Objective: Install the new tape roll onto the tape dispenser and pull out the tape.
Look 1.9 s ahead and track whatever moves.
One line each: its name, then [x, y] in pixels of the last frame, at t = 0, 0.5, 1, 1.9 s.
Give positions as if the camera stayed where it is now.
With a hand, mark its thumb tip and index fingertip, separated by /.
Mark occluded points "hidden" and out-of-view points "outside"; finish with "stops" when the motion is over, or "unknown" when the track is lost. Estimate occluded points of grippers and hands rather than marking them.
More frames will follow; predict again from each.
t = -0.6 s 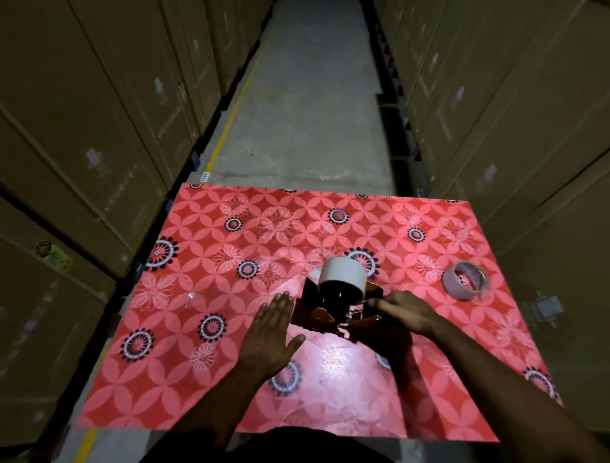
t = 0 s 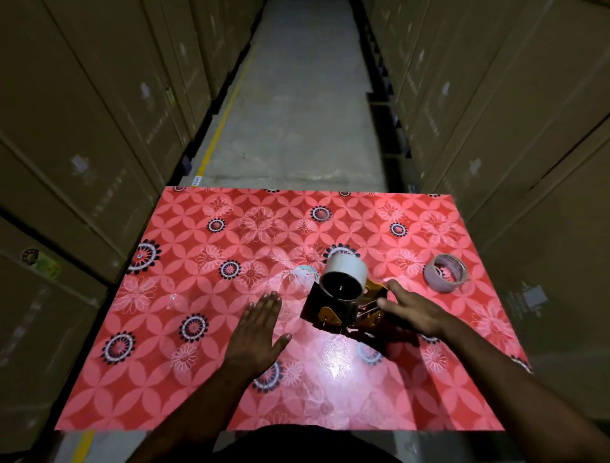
orange and black tape dispenser with tape roll: [347, 297] [332, 315] [350, 253] [323, 261]
left hand: [288, 332]/[277, 299] [303, 340]/[294, 308] stops
right hand: [375, 300]/[377, 294] [359, 333]/[361, 291] [365, 268]/[385, 243] [324, 265]/[325, 289]

